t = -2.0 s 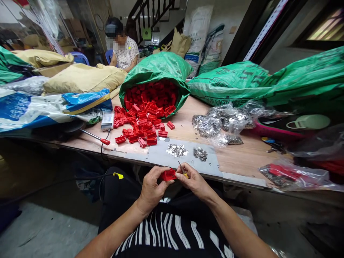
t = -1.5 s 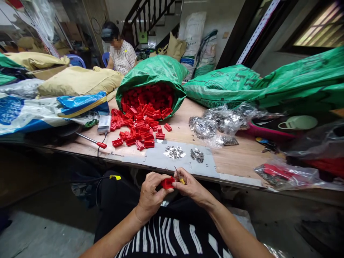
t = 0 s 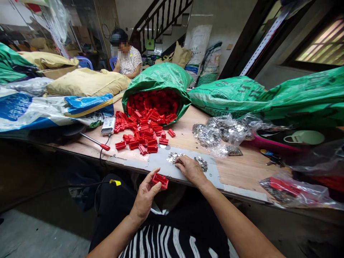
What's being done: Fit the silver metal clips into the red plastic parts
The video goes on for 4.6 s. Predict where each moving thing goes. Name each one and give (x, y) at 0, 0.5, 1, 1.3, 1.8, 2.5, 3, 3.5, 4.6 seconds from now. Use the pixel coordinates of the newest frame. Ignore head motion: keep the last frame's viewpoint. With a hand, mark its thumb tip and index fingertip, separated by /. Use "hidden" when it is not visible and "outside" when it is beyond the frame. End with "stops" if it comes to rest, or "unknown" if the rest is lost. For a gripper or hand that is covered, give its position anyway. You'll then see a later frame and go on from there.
red plastic part: (160, 181) (160, 180) (161, 176) (164, 173) (167, 169) (168, 170) (162, 167) stops
small yellow-handled pick tool: hidden hidden hidden hidden (180, 167) (180, 171) (179, 168) (171, 173) (170, 172)
small silver metal clip: hidden hidden (180, 161) (181, 161) (175, 167) (174, 169) hidden hidden hidden
left hand: (160, 182)/(159, 169) (160, 180)/(158, 167) (161, 177)/(159, 164) (164, 173)/(162, 161) (167, 169)/(165, 158) (170, 172)/(169, 159) (166, 173)/(164, 164) stops
right hand: (177, 164)/(176, 164) (179, 162)/(178, 163) (182, 161)/(180, 163) (182, 161)/(182, 162) (175, 169)/(174, 171) (176, 174)/(176, 172) (177, 171)/(172, 168) (173, 173)/(169, 171) (172, 173)/(168, 171)

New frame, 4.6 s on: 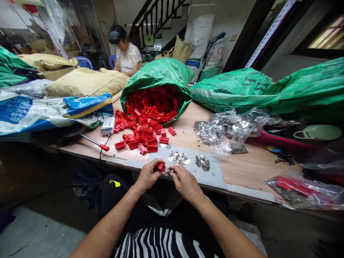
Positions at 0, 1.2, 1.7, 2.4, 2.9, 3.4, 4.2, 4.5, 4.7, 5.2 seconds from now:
red plastic part: (160, 167) (167, 180) (165, 183) hidden hidden hidden hidden hidden hidden hidden
red plastic part: (152, 148) (152, 148) (152, 148) (152, 148) (155, 167) (166, 200) stops
small yellow-handled pick tool: (171, 171) hidden hidden hidden hidden hidden hidden hidden hidden (209, 163)
left hand: (164, 171)/(166, 163) (163, 173)/(166, 174) (162, 178)/(164, 178) (159, 186)/(157, 180) (151, 176)/(162, 183) (164, 193)/(168, 188) stops
right hand: (172, 172)/(168, 171) (174, 175)/(168, 175) (168, 186)/(171, 182) (159, 160)/(155, 150) (159, 169)/(159, 167) (197, 174)/(195, 173) (201, 164)/(198, 162) (200, 164)/(198, 157) (196, 164)/(192, 157) (203, 162)/(202, 162)

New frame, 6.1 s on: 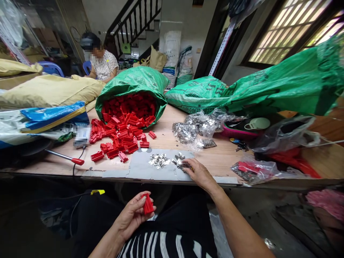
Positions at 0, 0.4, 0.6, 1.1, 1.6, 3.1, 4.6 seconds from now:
right hand: (186, 167)/(182, 163) (188, 164)/(186, 164) (186, 162)/(184, 161) (189, 167)/(187, 167) (190, 165)/(188, 165) (177, 161)/(177, 162) (185, 158)/(184, 156)

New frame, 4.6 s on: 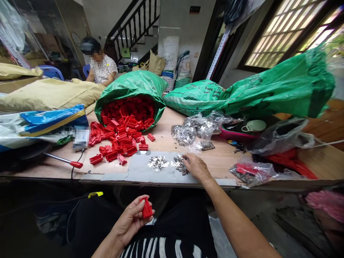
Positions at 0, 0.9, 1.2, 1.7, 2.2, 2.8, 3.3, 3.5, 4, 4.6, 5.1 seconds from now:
right hand: (184, 160)/(182, 158) (189, 166)/(187, 166) (182, 167)/(182, 166) (184, 164)/(183, 167) (176, 159)/(176, 158) (180, 156)/(178, 157) (180, 158)/(179, 158) (177, 160)/(177, 161) stops

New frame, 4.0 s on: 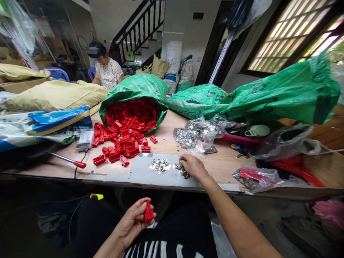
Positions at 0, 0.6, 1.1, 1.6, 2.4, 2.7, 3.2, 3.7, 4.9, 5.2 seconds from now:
red plastic part: (148, 211) (148, 211) (148, 212) (145, 201) (144, 191) (143, 191) (145, 193) (149, 199) (141, 187) (141, 187)
small silver metal clip: hidden hidden hidden (175, 159) (150, 189) (149, 188) hidden hidden hidden hidden
left hand: (147, 204)/(148, 199) (147, 204)/(148, 199) (147, 204)/(148, 200) (146, 197)/(144, 190) (149, 196)/(145, 185) (148, 197)/(143, 186) (149, 198)/(146, 187) (153, 204)/(151, 191) (140, 189)/(138, 178) (139, 187)/(139, 176)
right hand: (180, 161)/(180, 162) (179, 161)/(178, 162) (180, 162)/(178, 163) (177, 160)/(176, 161) (153, 189)/(151, 191) (152, 189)/(149, 192) (152, 189)/(155, 189) (152, 196)/(156, 193) (161, 171)/(158, 172) (156, 171)/(155, 171)

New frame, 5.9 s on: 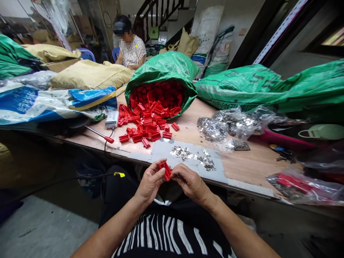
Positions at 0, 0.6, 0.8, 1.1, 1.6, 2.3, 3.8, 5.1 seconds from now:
red plastic part: (166, 171) (171, 171) (170, 170) (165, 163) (167, 163) (167, 163) (168, 170) hidden
small yellow-handled pick tool: hidden (184, 175) (184, 170) (181, 164) (175, 167) (175, 167) hidden hidden
small silver metal clip: (171, 174) (176, 168) hidden hidden hidden hidden hidden hidden
left hand: (165, 169)/(165, 160) (175, 178)/(173, 166) (175, 177)/(171, 165) (170, 167)/(171, 159) (170, 167)/(173, 158) (171, 168)/(172, 159) (164, 163)/(168, 164) (155, 156)/(153, 148)
right hand: (173, 176)/(171, 179) (174, 176)/(178, 174) (178, 171)/(178, 168) (180, 166)/(174, 161) (178, 169)/(173, 167) (178, 170)/(173, 169) (175, 171)/(168, 164) (214, 161)/(212, 160)

